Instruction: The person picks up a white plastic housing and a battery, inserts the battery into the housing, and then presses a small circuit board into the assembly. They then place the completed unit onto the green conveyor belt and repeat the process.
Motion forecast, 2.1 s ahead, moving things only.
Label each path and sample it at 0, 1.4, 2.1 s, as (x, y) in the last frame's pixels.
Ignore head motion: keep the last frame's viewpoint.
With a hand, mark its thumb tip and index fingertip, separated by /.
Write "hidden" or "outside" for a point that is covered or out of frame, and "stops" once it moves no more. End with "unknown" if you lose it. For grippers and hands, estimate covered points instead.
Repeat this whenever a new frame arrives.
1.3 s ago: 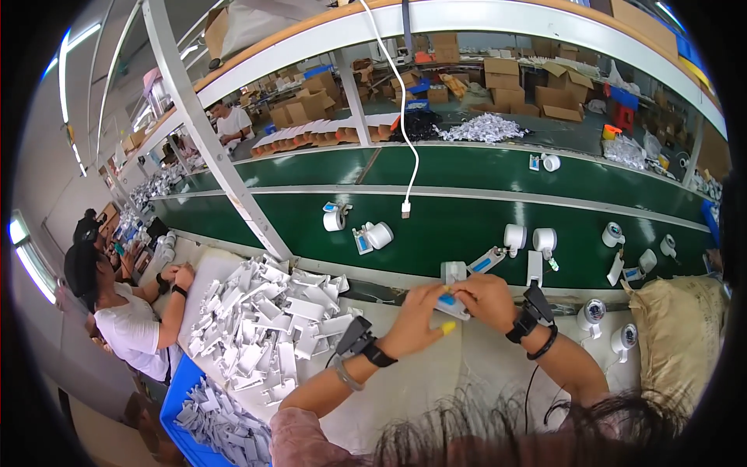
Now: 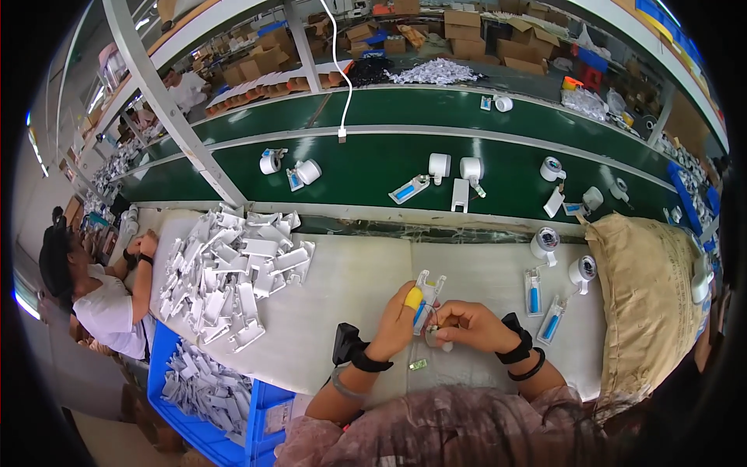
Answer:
left hand: (414, 296)/(426, 286) (434, 326)/(442, 304) (434, 330)/(444, 307)
right hand: (440, 332)/(438, 326) (451, 320)/(451, 314) (451, 320)/(452, 314)

